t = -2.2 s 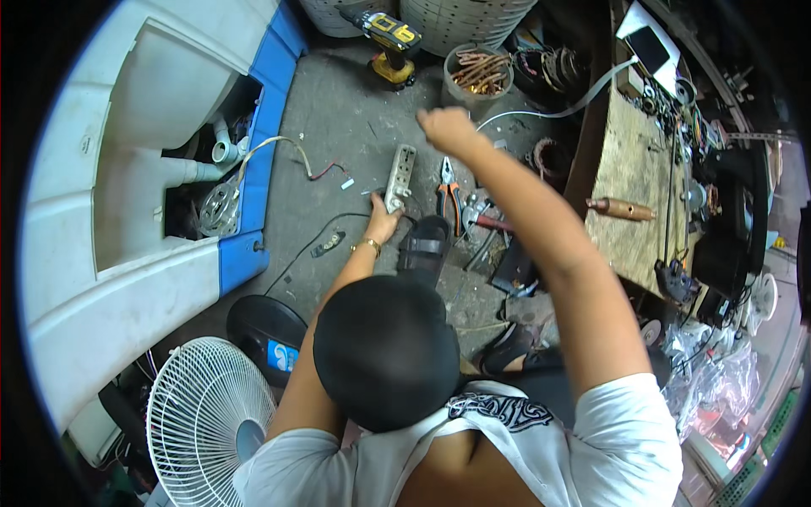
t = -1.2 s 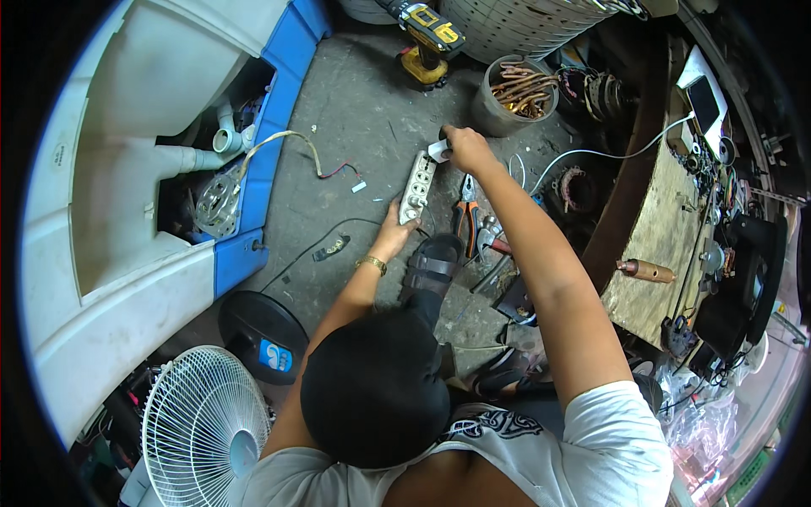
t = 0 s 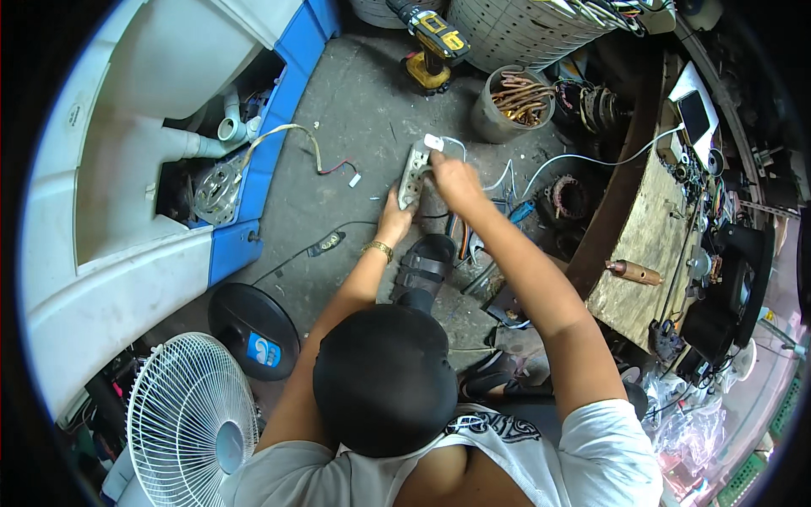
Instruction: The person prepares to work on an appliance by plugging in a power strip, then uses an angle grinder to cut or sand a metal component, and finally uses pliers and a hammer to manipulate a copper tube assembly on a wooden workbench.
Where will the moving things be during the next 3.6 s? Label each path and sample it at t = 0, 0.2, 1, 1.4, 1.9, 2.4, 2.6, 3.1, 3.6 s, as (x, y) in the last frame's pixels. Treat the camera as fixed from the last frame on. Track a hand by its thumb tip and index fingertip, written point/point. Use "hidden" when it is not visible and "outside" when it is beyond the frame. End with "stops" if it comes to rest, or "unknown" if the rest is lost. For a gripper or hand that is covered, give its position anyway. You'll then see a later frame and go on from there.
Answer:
red angle grinder: hidden hidden hidden hidden hidden (603, 428) (603, 428) (609, 416) outside
left hand: (416, 201)/(399, 180) (423, 197)/(407, 180) (422, 206)/(400, 191) (413, 199)/(391, 175) (399, 189)/(385, 157) (334, 147)/(325, 130) (328, 116)/(321, 95) (620, 385)/(648, 321) (627, 460)/(644, 444)
right hand: (440, 172)/(439, 164) (460, 160)/(455, 149) (433, 165)/(431, 161) (440, 178)/(438, 149) (571, 362)/(587, 345) (636, 455)/(634, 449) (589, 417)/(589, 417) (581, 383)/(591, 394) (603, 480)/(608, 474)

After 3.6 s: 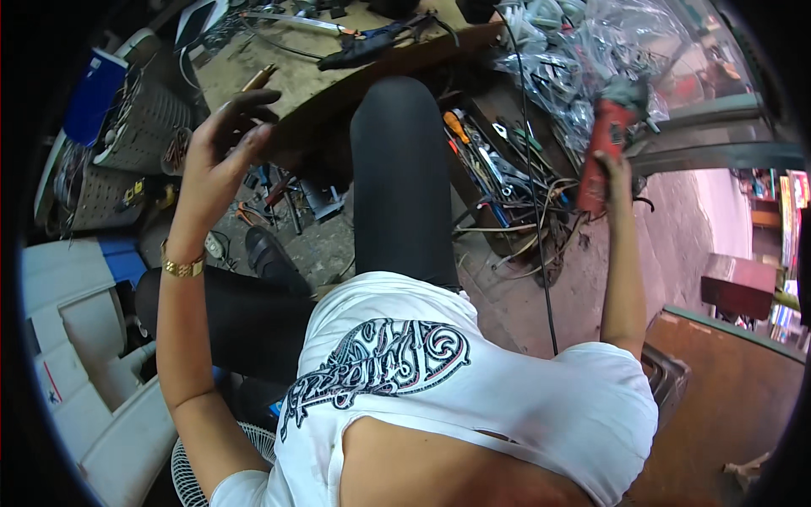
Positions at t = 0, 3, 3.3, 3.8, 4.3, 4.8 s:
red angle grinder: (606, 146) hidden hidden (137, 131) (166, 195) (163, 184)

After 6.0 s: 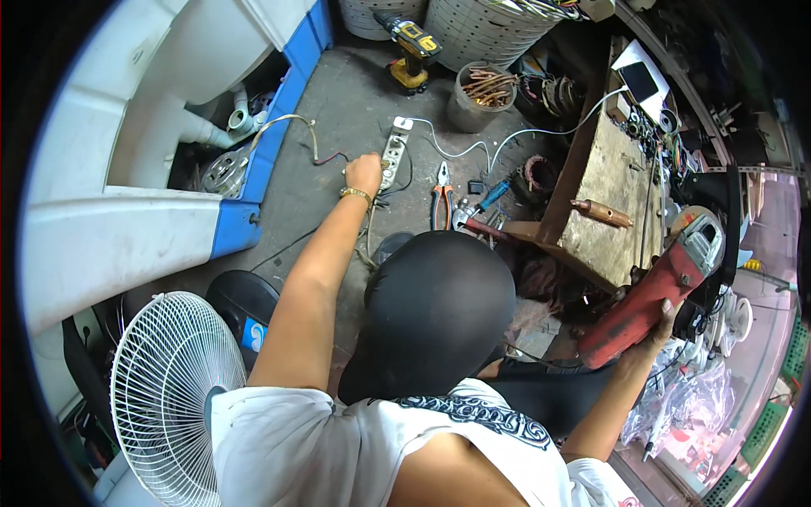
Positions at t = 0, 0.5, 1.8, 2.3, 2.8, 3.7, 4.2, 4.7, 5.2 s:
red angle grinder: (655, 292) (669, 292) (673, 289) (658, 293) (648, 294) (614, 298) stops
copper tube assembly: (602, 213) (602, 213) (602, 213) (602, 213) (601, 210) (600, 231) stops
left hand: (373, 165)/(373, 166) (395, 155)/(393, 159) (601, 344)/(605, 295) (586, 342)/(576, 317) (588, 210)/(582, 195) (586, 238)/(585, 218) (586, 235)/(583, 222) stops
right hand: (667, 306)/(650, 275) (674, 309)/(657, 281) (665, 302)/(657, 273) (657, 298)/(651, 276) (625, 305)/(638, 287) (590, 314)/(610, 294) stops

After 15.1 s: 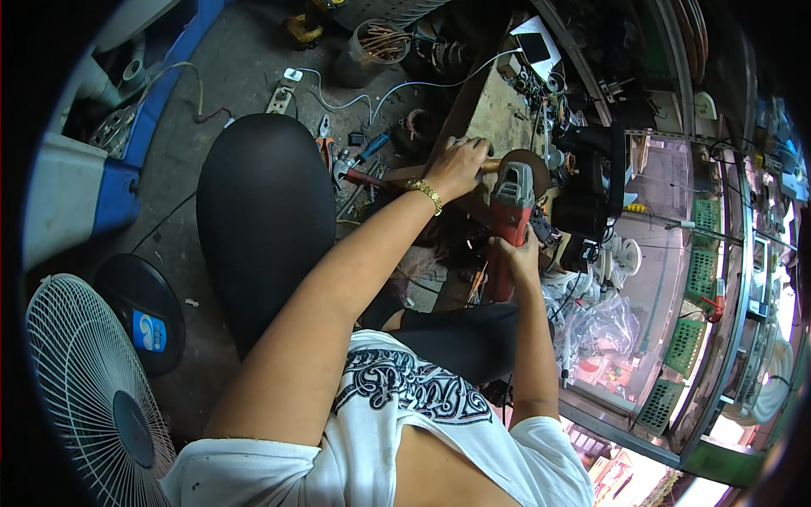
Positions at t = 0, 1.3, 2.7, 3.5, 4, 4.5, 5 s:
red angle grinder: (509, 222) (553, 231) (560, 237) (562, 238) (560, 236) (544, 231) (536, 237)
copper tube assembly: (489, 165) (490, 165) (490, 165) (493, 157) (490, 146) (483, 149) (475, 141)
orange-handled pliers: (324, 143) (324, 143) (482, 223) (475, 201) (463, 182) (440, 163) (421, 172)
left hand: (480, 176)/(486, 153) (319, 166)/(305, 155) (501, 229)/(495, 234) (499, 204)/(490, 212) (486, 184)/(476, 191) (437, 203)/(429, 174) (419, 207)/(399, 163)
right hand: (494, 241)/(509, 221) (534, 246)/(546, 230) (543, 247)/(549, 231) (544, 250)/(550, 234) (541, 252)/(549, 234) (523, 249)/(534, 231) (516, 255)/(528, 237)

